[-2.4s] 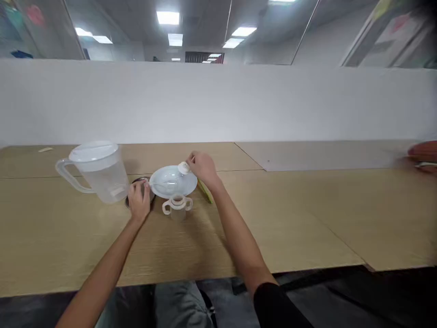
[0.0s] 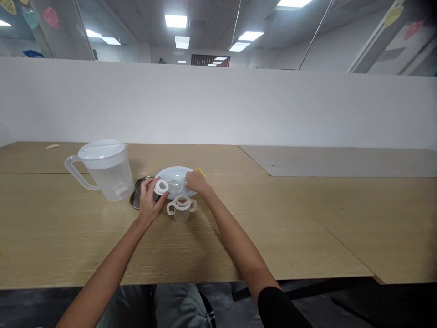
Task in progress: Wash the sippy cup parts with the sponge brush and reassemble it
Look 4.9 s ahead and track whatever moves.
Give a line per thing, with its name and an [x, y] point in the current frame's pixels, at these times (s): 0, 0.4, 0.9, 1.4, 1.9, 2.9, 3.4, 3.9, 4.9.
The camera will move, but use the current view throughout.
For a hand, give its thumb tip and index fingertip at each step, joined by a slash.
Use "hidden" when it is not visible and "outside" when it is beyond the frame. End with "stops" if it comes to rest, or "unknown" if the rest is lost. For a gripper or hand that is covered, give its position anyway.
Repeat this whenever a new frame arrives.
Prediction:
translucent lidded pitcher: [108, 169] [108, 169] [108, 169] [111, 172] [131, 162] [147, 170] [115, 169] [108, 169] [109, 171]
white screw collar ring: [162, 187] [162, 186] [186, 185] [186, 184] [190, 183] stops
left hand: [166, 192]/[159, 179] [168, 194]/[156, 176] [132, 181]/[116, 170] [81, 172]/[84, 174] [120, 139]/[120, 134] [139, 139]/[140, 135] [85, 160]/[92, 161] [86, 164]/[97, 163] [168, 178]/[168, 180]
right hand: [188, 182]/[187, 180] [160, 191]/[163, 185] [192, 181]/[188, 176] [191, 179]/[187, 175] [200, 159]/[198, 154] [206, 158]/[203, 161] [203, 159]/[201, 162] [208, 181]/[209, 183] [204, 183]/[202, 182]

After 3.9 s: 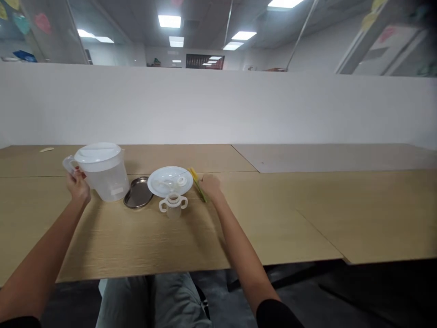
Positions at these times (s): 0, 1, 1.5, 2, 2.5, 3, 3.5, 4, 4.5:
yellow sponge brush: [197, 183] [190, 166] [178, 169] [187, 164] [171, 176] [173, 175] [181, 173] stops
clear straw with round disc top: hidden [165, 182] [158, 172] [160, 168] [147, 167] [144, 169] [144, 182] hidden hidden
left hand: [82, 167]/[94, 166] [162, 179]/[162, 180] [160, 175]/[157, 173] [159, 173]/[160, 171] [151, 171]/[150, 170] [147, 172]/[143, 171] [141, 182]/[143, 181] [147, 180]/[148, 180] [166, 182]/[169, 178]
right hand: [200, 180]/[202, 182] [196, 182]/[194, 181] [191, 183]/[188, 179] [197, 180]/[195, 175] [186, 187]/[184, 182] [191, 186]/[188, 183] [193, 184]/[191, 184] stops

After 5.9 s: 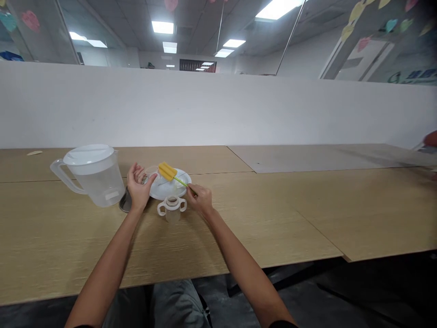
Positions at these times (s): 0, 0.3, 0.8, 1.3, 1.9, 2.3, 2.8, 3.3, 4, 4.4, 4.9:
yellow sponge brush: [174, 178] [175, 176] [169, 185] [170, 185] [188, 165] [194, 165] [188, 169] [188, 168] [173, 179] [168, 189] [176, 177]
clear dome cap: [147, 176] [150, 175] [145, 178] [156, 181] [143, 173] [140, 186] [139, 183] [134, 185] stops
small clear silicone spout: hidden hidden hidden hidden hidden hidden hidden [174, 185] [154, 176] [150, 182] [128, 184]
left hand: [155, 175]/[137, 164] [145, 173]/[135, 170] [132, 171]/[144, 172] [156, 176]/[158, 169] [143, 172]/[139, 169] [142, 188]/[146, 181] [142, 187]/[144, 178] [176, 191]/[177, 187] [154, 179]/[154, 176] [149, 179]/[151, 188] [134, 184]/[135, 177]
right hand: [188, 188]/[185, 189] [188, 187]/[185, 188] [185, 193]/[182, 192] [186, 191]/[184, 193] [200, 181]/[196, 181] [203, 179]/[200, 181] [199, 181]/[195, 182] [198, 180]/[194, 182] [187, 186]/[184, 188] [183, 194]/[180, 196] [191, 188]/[188, 188]

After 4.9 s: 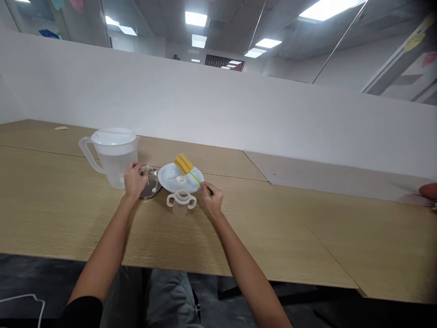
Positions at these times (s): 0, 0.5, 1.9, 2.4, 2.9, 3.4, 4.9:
yellow sponge brush: [189, 171] [193, 168] [184, 179] [183, 181] [194, 169] [195, 167] [189, 170]
two-handled sippy cup body: [181, 202] [181, 202] [181, 202] [181, 202] [181, 202] [181, 202] [165, 170]
white screw collar ring: [181, 180] [181, 180] [168, 171] [166, 174] [150, 178] [151, 175] hidden
left hand: [147, 171]/[149, 165] [163, 175]/[168, 171] [168, 169]/[169, 165] [166, 166]/[172, 171] [151, 181]/[151, 168] [153, 177]/[154, 168] [172, 172]/[167, 161]

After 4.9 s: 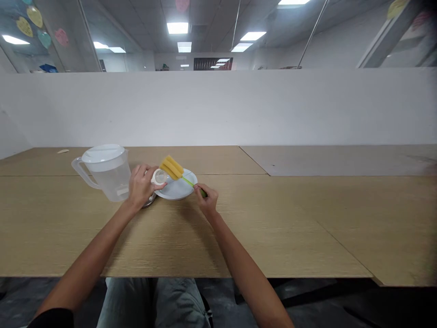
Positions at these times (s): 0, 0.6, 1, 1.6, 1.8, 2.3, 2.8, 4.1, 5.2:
yellow sponge brush: [181, 175] [177, 187] [174, 180] [211, 163] [208, 176] [201, 182] [198, 183] [183, 164] [183, 164]
two-handled sippy cup body: [157, 179] [157, 178] [152, 175] [148, 160] [162, 164] [172, 200] [173, 203] [174, 208] [174, 208]
left hand: [164, 180]/[159, 169] [166, 183]/[172, 178] [159, 179]/[161, 170] [160, 163]/[162, 164] [169, 169]/[173, 173] [181, 203]/[175, 195] [180, 206]/[171, 193] [152, 193]/[152, 192] [155, 192]/[155, 195]
right hand: [195, 186]/[191, 188] [184, 193]/[184, 194] [186, 189]/[188, 191] [224, 179]/[217, 186] [220, 182]/[216, 188] [210, 188]/[209, 192] stops

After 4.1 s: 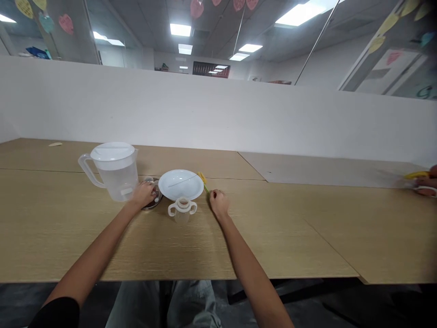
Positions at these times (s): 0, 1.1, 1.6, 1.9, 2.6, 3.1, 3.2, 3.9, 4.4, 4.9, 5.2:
clear straw with round disc top: hidden hidden [152, 184] [156, 175] [182, 167] [179, 159] [181, 159] [184, 166] [186, 166] [181, 167] [181, 166]
thin wire straw brush: [181, 183] [181, 183] [181, 183] [181, 183] [187, 181] [178, 177] [178, 179] [204, 157] stops
left hand: [155, 193]/[154, 192] [158, 192]/[157, 195] [152, 185]/[152, 184] [153, 181]/[153, 180] [177, 169]/[178, 168] [178, 163]/[179, 162] [178, 163]/[180, 163] [182, 168]/[184, 169] [181, 168]/[183, 168] [179, 169]/[182, 170] [179, 168]/[181, 173]
right hand: [213, 191]/[211, 195] [211, 193]/[209, 196] [213, 192]/[211, 196] [213, 187]/[210, 190] [197, 175]/[198, 177] [182, 168]/[180, 170] [181, 169]/[180, 174] [209, 161]/[202, 163] [206, 165]/[199, 166] stops

